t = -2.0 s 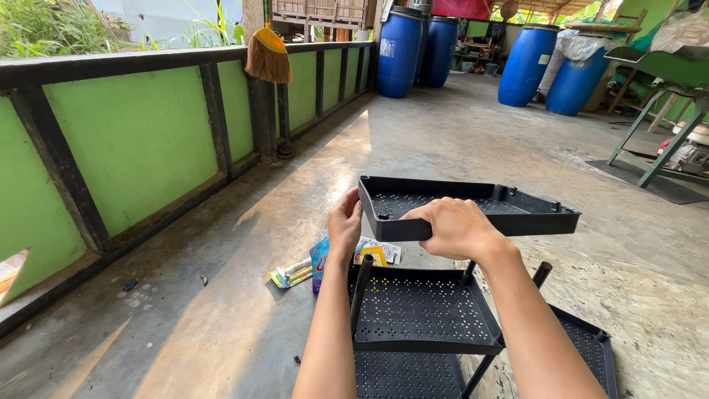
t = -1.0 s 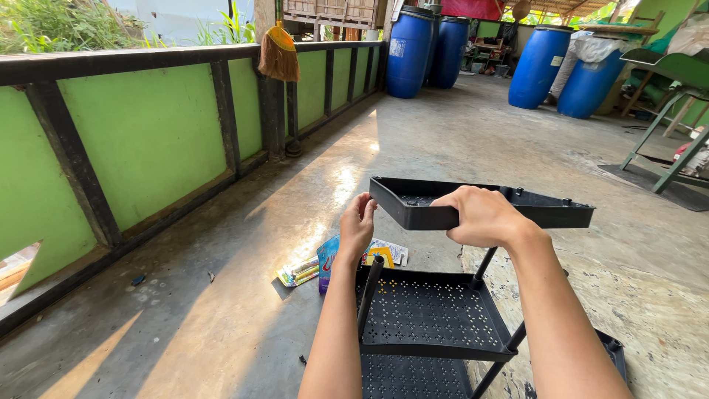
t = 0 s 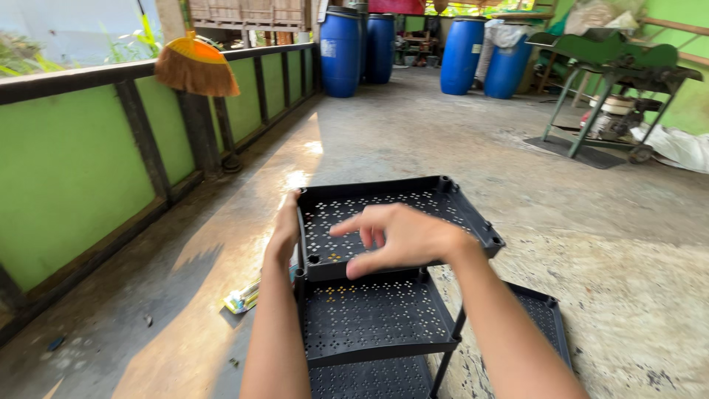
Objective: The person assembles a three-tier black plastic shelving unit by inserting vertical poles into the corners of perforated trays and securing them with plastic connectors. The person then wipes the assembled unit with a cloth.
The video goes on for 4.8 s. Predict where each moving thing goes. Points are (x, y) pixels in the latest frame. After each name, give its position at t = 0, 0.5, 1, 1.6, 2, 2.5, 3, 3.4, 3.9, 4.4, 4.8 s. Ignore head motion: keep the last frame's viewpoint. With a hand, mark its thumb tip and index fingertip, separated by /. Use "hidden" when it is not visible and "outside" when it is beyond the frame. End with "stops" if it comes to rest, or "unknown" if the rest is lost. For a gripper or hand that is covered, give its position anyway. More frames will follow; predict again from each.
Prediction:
black perforated plastic tray: (390, 224) (381, 228) (371, 234) (375, 231) (380, 232) (383, 236) (356, 247) (351, 246) (348, 251) (343, 255) (362, 253)
black tiered shelving unit: (374, 327) (380, 322) (383, 323) (378, 321) (382, 319) (380, 323) (402, 320) (419, 320) (418, 323) (422, 327) (437, 326)
left hand: (294, 190)/(311, 200) (289, 190)/(301, 199) (284, 188)/(294, 199) (289, 187)/(298, 196) (290, 189)/(302, 204) (360, 176)/(343, 161) (452, 188)/(436, 188) (448, 187)/(435, 185) (446, 193)/(431, 191) (448, 196)/(429, 192) (444, 191)/(431, 188)
right hand: (361, 271)/(345, 236) (462, 186)/(451, 193) (461, 185)/(449, 204) (453, 184)/(444, 197) (453, 184)/(443, 197) (451, 194)/(441, 207) (452, 201)/(432, 206) (443, 221)/(425, 222) (437, 221)/(423, 217) (447, 216)/(425, 217) (457, 190)/(434, 199)

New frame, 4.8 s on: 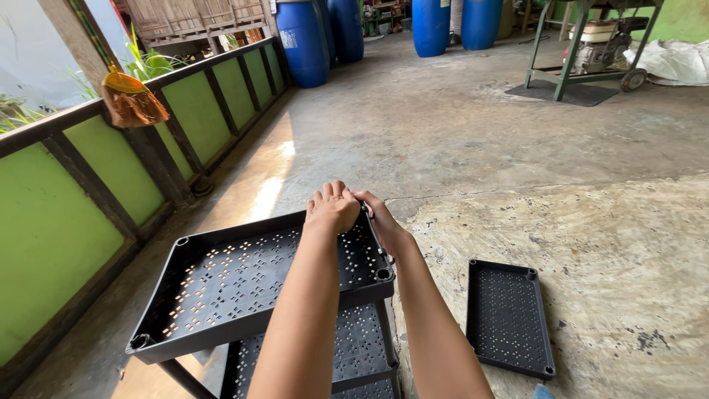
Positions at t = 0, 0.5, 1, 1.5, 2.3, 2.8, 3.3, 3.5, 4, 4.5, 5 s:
black perforated plastic tray: (264, 282) (258, 287) (266, 286) (257, 262) (260, 251) (261, 256) (258, 257) (280, 248) (267, 261) (291, 240) (290, 232)
black tiered shelving unit: (349, 349) (347, 349) (346, 352) (283, 365) (281, 360) (284, 343) (280, 345) (289, 343) (284, 361) (318, 343) (324, 329)
left hand: (348, 192)/(341, 188) (348, 200)/(342, 196) (356, 200)/(350, 181) (366, 243)/(357, 249) (360, 225)/(356, 247) (365, 231)/(362, 251) (368, 235)/(365, 243) (362, 250)/(355, 236) (202, 283)/(242, 274) (236, 257)/(283, 236) (257, 265)/(294, 268)
right hand: (357, 190)/(339, 203) (358, 197)/(345, 207) (377, 203)/(370, 208) (385, 238)/(359, 249) (388, 220)/(368, 254) (380, 225)/(369, 228) (386, 228)/(368, 216) (396, 210)/(381, 199) (290, 289)/(271, 327) (293, 270)/(282, 325) (304, 265)/(298, 315)

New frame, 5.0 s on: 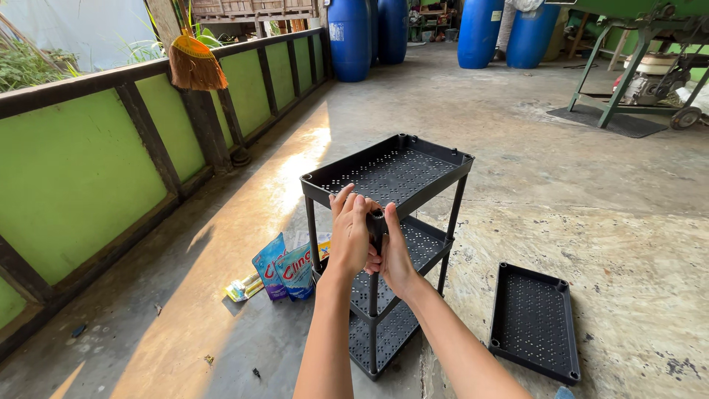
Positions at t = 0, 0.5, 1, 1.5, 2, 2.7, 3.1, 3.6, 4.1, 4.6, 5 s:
left hand: (357, 198)/(380, 211) (356, 200)/(378, 211) (359, 200)/(375, 214) (357, 201)/(373, 215) (359, 201)/(374, 211) (373, 199)/(373, 215) (377, 207)/(375, 215) (374, 213)/(376, 213) stops
right hand: (398, 205)/(381, 249) (384, 206)/(366, 245) (383, 209)/(372, 243) (382, 209)/(374, 246) (381, 210)/(366, 234) (385, 240)/(374, 239) (383, 243)/(376, 241) (380, 242)/(378, 243) (379, 244)/(376, 243) (382, 242)/(372, 245) (388, 204)/(364, 236)

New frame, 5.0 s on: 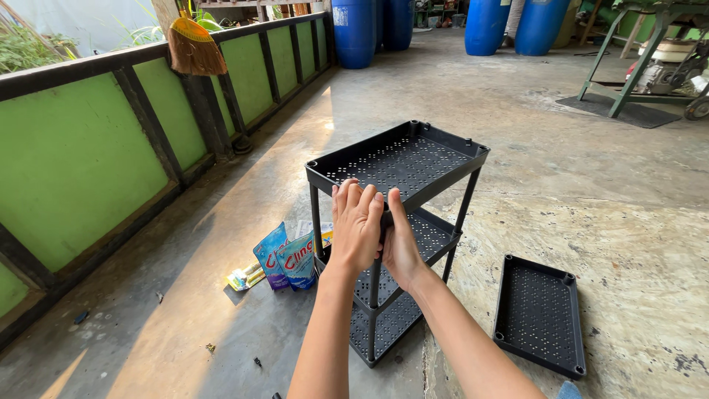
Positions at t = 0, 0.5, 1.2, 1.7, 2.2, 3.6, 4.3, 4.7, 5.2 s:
black perforated plastic tray: (398, 164) (400, 165) (388, 160) (393, 162) (396, 160) (386, 156) (388, 163) stops
black tiered shelving unit: (404, 253) (403, 255) (384, 253) (386, 256) (389, 255) (385, 256) (381, 259) stops
left hand: (378, 199)/(378, 191) (365, 204)/(364, 189) (372, 228)/(376, 222) (366, 229)/(372, 222) (372, 229)/(378, 219) (374, 215)/(366, 199) (360, 223)/(359, 213) (357, 225)/(356, 213) (343, 197)/(350, 205)
right hand: (396, 193)/(370, 226) (389, 195)/(363, 204) (378, 211)/(361, 189) (377, 213)/(359, 194) (381, 210)/(361, 193) (375, 198)/(368, 173) (367, 213)/(358, 194) (364, 215)/(357, 197) (368, 221)/(356, 206)

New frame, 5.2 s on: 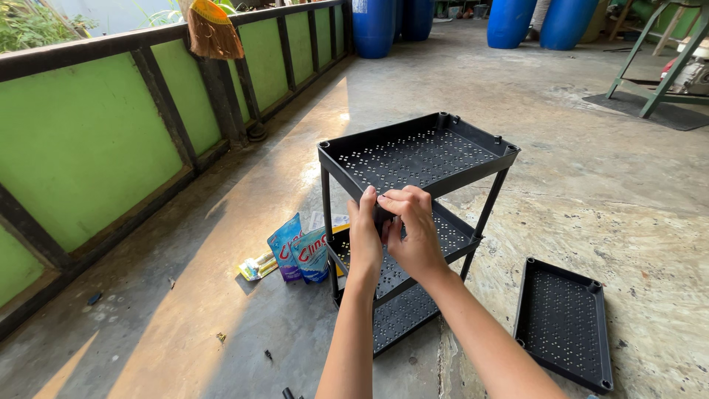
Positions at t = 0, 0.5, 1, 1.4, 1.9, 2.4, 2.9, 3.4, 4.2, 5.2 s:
black perforated plastic tray: (417, 158) (415, 168) (414, 159) (437, 174) (440, 173) (442, 175) (449, 160) (442, 166) (434, 172) (380, 174)
black tiered shelving unit: (401, 253) (403, 255) (398, 265) (403, 274) (400, 272) (392, 276) (419, 266) (406, 272) (399, 268) (375, 259)
left hand: (368, 188)/(373, 196) (365, 197)/(373, 202) (384, 209)/(409, 212) (328, 199)/(348, 199) (345, 171)/(364, 195) (341, 179)/(355, 187) (375, 178)/(347, 172) (437, 194)/(448, 189) (466, 238)/(450, 235) (439, 199)/(434, 194)
right hand: (392, 215)/(381, 198) (387, 223)/(379, 211) (376, 183)/(375, 171) (346, 177)/(341, 165) (350, 153)/(360, 146) (348, 174)/(351, 160) (403, 175)/(382, 154) (439, 222)/(437, 217) (518, 163)/(512, 151) (499, 175)/(477, 156)

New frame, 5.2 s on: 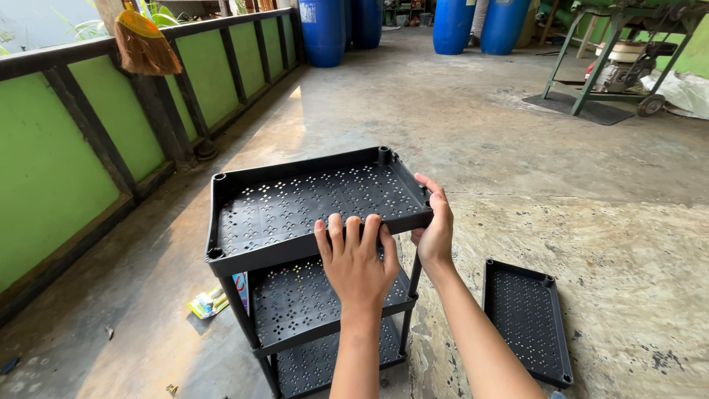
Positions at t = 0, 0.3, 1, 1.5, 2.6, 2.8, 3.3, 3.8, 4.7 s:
black plastic pole: hidden hidden outside outside outside (122, 342) (218, 157) (190, 164) (78, 182)
left hand: (380, 227)/(375, 221) (381, 228)/(375, 219) outside/(289, 376) outside (241, 390)/(247, 380) (209, 306)/(216, 297) (265, 257)/(232, 223) (272, 249)/(242, 236) (272, 259)/(250, 223)
right hand: (437, 194)/(415, 175) (439, 196)/(420, 183) (342, 360)/(349, 353) outside (205, 370)/(210, 359) (181, 309)/(194, 291) (258, 132)/(252, 146) (241, 137)/(236, 152) (187, 171)/(220, 199)

